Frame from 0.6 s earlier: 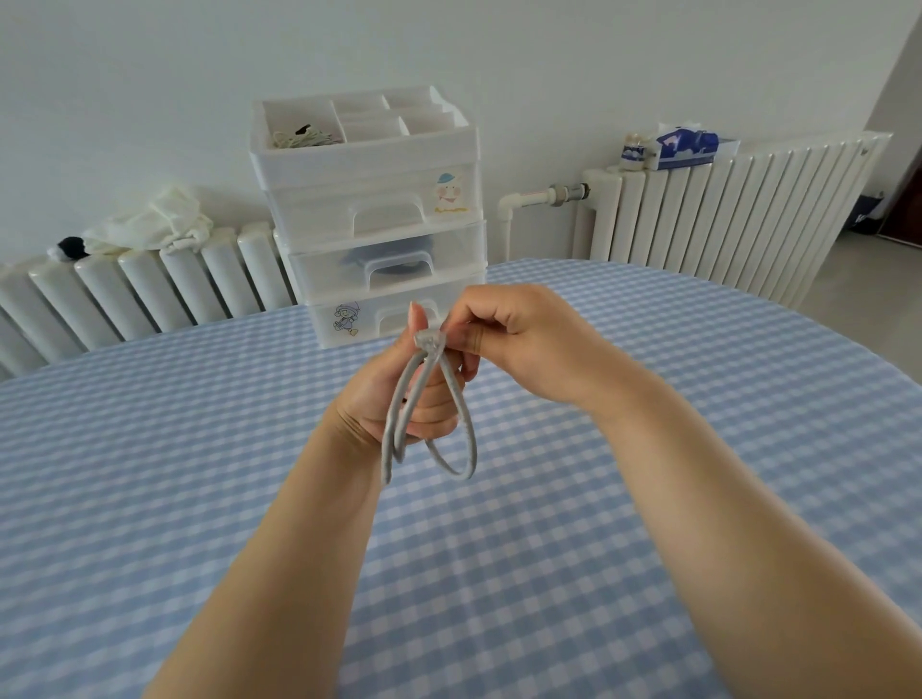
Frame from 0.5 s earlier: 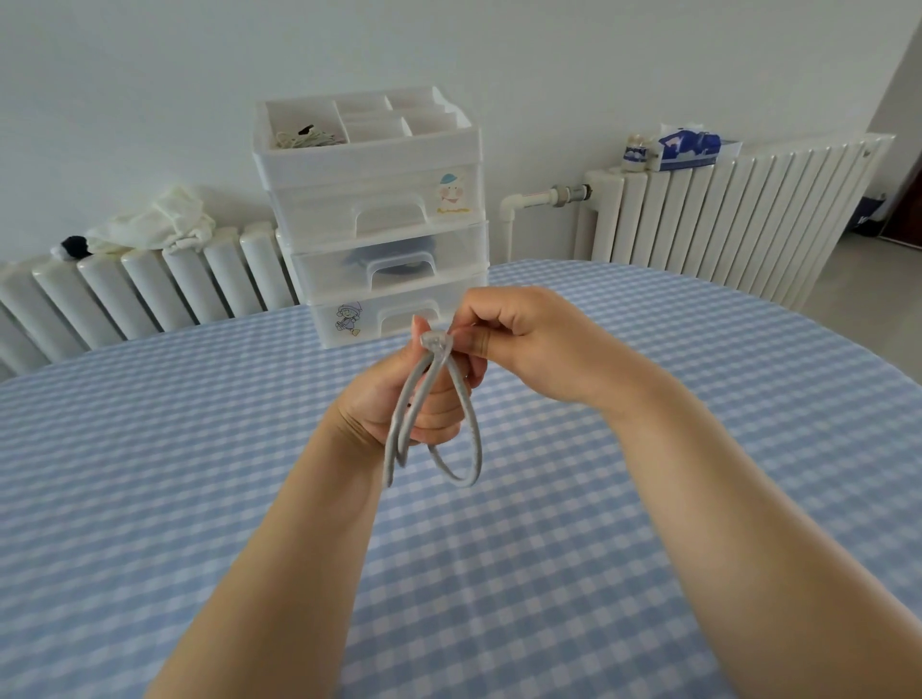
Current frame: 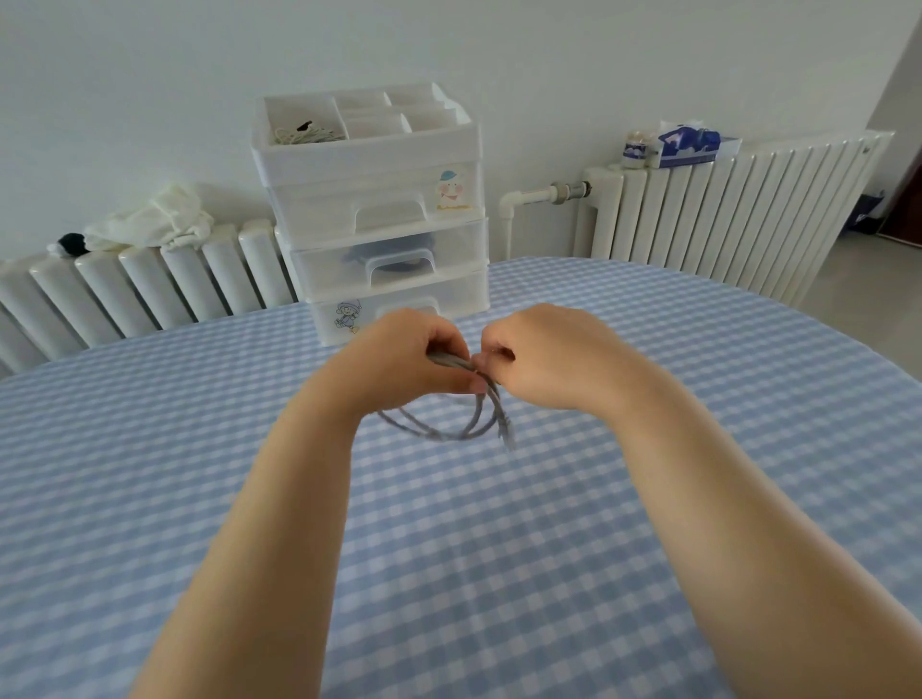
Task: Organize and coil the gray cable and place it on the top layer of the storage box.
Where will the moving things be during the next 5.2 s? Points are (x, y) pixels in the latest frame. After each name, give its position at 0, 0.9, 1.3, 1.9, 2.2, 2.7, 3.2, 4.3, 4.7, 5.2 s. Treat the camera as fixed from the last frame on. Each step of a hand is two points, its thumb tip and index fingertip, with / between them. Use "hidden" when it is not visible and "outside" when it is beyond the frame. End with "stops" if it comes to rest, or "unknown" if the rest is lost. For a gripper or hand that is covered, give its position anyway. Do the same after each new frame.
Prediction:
coiled gray cable: (447, 396) (464, 382) (472, 381) (492, 354) (495, 356) (487, 371) (439, 287) (325, 220) (315, 160) (359, 200)
translucent white plastic drawer with cartoon sticker: (382, 206) (382, 206) (382, 206) (382, 206) (382, 206) (382, 206) (382, 206) (382, 206) (388, 216) (398, 245)
left hand: (491, 388)/(470, 376) (495, 363)/(470, 354) (507, 355)/(469, 350) (519, 320)/(502, 321) (523, 321)/(502, 315) (497, 325)/(482, 304) (407, 292)/(409, 287) (280, 200)/(310, 190) (248, 139)/(265, 108) (318, 188)/(341, 188)
right hand: (472, 352)/(515, 375) (481, 328)/(483, 331) (495, 319)/(512, 347) (521, 259)/(514, 281) (495, 295)/(489, 297) (479, 334)/(477, 325) (459, 255)/(457, 256) (421, 221)/(395, 159) (425, 211)/(393, 155) (430, 220)/(386, 186)

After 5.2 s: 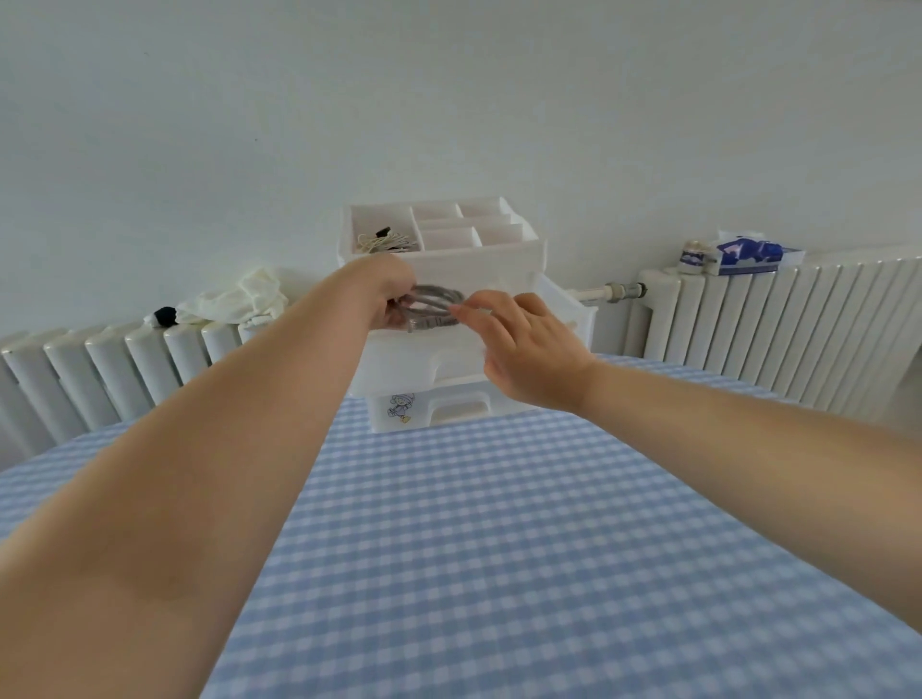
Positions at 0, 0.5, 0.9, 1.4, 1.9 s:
translucent white plastic drawer with cartoon sticker: (464, 356) (466, 353) (458, 344) (451, 312) (444, 314)
left hand: (393, 294)/(415, 297) (438, 285)/(431, 298) (445, 319)/(422, 317) (402, 284)/(401, 278) (396, 317)/(405, 314)
right hand: (497, 334)/(460, 303) (481, 354)/(459, 310) (472, 344)/(447, 303) (463, 284)/(445, 272) (447, 282)/(461, 241)

